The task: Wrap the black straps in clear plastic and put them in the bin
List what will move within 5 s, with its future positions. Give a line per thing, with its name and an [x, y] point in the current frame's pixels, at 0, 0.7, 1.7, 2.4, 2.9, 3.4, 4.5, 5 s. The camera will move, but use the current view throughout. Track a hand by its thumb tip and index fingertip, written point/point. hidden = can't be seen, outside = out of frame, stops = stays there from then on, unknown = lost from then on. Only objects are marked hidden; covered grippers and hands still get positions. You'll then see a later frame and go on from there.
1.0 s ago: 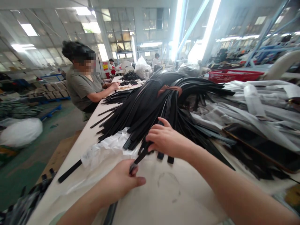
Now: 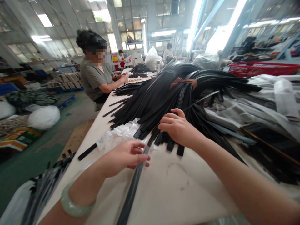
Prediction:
black strap: [146, 152] [144, 171] [139, 182] hidden hidden hidden hidden hidden
clear plastic sleeve: hidden hidden hidden hidden hidden hidden [138, 143] [141, 129]
left hand: [152, 158]/[151, 152] [148, 157]/[146, 162] [147, 158]/[145, 163] outside unknown
right hand: [165, 127]/[161, 132] [163, 140]/[161, 147] [162, 146]/[159, 148] unknown

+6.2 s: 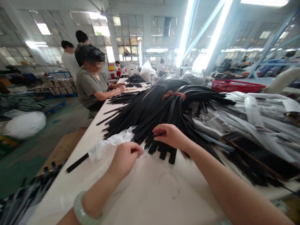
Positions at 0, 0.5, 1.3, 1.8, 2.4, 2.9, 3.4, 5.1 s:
clear plastic sleeve: [141, 153] [141, 151] [142, 151] [141, 148] [141, 152] [98, 160] [87, 163] [34, 209]
black strap: hidden hidden [149, 144] [147, 147] [142, 159] [108, 159] [105, 159] [106, 183]
left hand: [143, 152]/[144, 155] [144, 152]/[138, 145] [140, 149]/[137, 141] [141, 151]/[141, 144] [142, 154]/[144, 146] [138, 149]/[142, 143] [137, 147]/[141, 142] [102, 197]/[105, 186]
right hand: [153, 145]/[151, 140] [156, 143]/[154, 141] [150, 142]/[156, 148] [153, 144]/[156, 146] [151, 152]/[154, 154] [151, 149]/[154, 151] [154, 147]/[157, 149] unknown

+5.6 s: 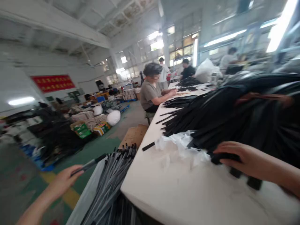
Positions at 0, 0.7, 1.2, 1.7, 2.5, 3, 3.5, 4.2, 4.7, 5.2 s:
clear plastic sleeve: hidden [205, 151] [210, 146] [205, 149] [198, 153] [196, 149] [199, 148] [195, 148] [196, 150] [197, 152]
black strap: hidden hidden hidden hidden [226, 152] [222, 150] [213, 147] [208, 154] [207, 150] [206, 148]
right hand: [221, 160]/[214, 155] [213, 149]/[209, 151] [215, 141]/[220, 150] [204, 153]/[205, 161] [230, 156]/[223, 153] [226, 148]/[226, 149] [212, 154]/[212, 154] [211, 161]/[214, 157] [221, 151]/[216, 153] [214, 150]/[214, 154]

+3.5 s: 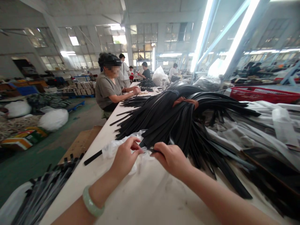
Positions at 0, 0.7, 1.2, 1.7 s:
black strap: [154, 151] [152, 157] [150, 153] [150, 151]
right hand: [152, 158]/[153, 157] [153, 162]/[156, 158] [160, 151]/[157, 154] [157, 151]/[156, 154]

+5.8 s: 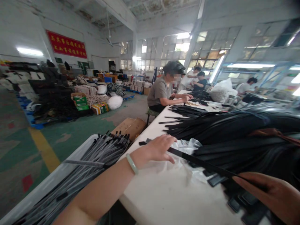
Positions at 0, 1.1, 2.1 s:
clear plastic sleeve: [171, 153] [159, 146] [155, 146]
black strap: [202, 163] [201, 172] [197, 176]
left hand: [177, 165]/[177, 144] [193, 177]/[181, 160] [200, 189]/[187, 169]
right hand: [238, 182]/[234, 180] [216, 178]/[220, 189] [208, 175]/[209, 184]

